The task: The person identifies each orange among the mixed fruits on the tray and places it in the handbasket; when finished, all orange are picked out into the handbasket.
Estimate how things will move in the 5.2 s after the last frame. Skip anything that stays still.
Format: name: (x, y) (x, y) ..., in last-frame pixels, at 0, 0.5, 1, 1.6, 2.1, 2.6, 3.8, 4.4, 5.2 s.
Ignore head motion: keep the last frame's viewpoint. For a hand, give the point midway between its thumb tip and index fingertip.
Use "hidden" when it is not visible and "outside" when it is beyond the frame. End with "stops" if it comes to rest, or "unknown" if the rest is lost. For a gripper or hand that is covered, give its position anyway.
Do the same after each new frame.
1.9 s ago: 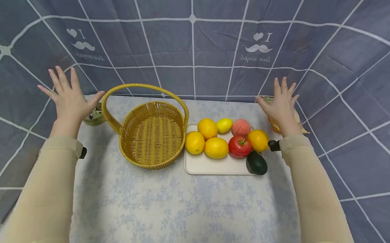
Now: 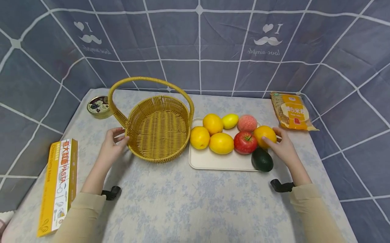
orange: (264, 136) (265, 137) (266, 133) (205, 127) (155, 140) (150, 141) (154, 143) stops
right hand: (267, 131) (267, 132) (269, 129) (204, 124) (152, 137) (145, 138) (160, 135) (211, 135) (217, 140)

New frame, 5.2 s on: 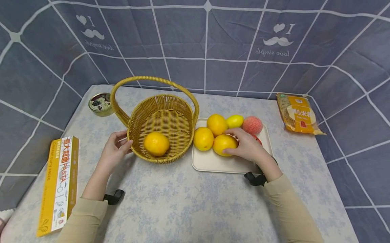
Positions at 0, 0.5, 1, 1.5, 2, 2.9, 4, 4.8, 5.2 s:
orange: (225, 145) (224, 145) (225, 146) (216, 141) (190, 138) (174, 132) (174, 138) stops
right hand: (222, 142) (221, 145) (221, 145) (214, 140) (186, 136) (169, 129) (167, 135) (211, 117) (215, 114)

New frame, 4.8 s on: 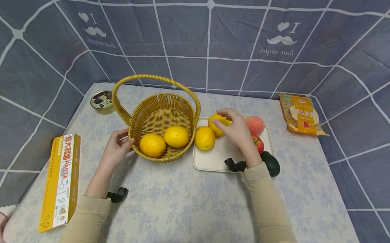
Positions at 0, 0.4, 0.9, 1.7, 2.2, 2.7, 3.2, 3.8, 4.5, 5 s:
orange: (218, 125) (218, 125) (218, 125) (217, 124) (217, 122) (222, 120) (214, 125) (168, 125) (151, 112) (152, 122)
right hand: (213, 117) (217, 113) (215, 114) (212, 117) (213, 116) (219, 113) (213, 119) (165, 118) (144, 105) (143, 118)

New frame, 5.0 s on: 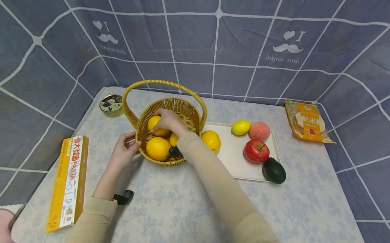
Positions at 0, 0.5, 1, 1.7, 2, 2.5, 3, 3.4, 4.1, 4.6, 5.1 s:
orange: (211, 142) (211, 142) (211, 142) (211, 142) (211, 142) (211, 142) (211, 141) (211, 142) (214, 139) (191, 136) (175, 110)
right hand: (150, 121) (151, 119) (159, 122) (209, 135) (214, 134) (212, 138) (209, 138) (209, 138) (214, 136) (189, 132) (173, 105)

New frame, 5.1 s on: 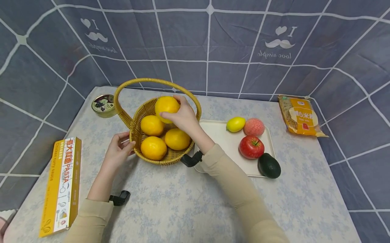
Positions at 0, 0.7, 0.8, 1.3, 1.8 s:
orange: (168, 109) (174, 112) (175, 114) (175, 118) (175, 118)
right hand: (166, 104) (171, 106) (171, 109) (171, 114) (170, 113)

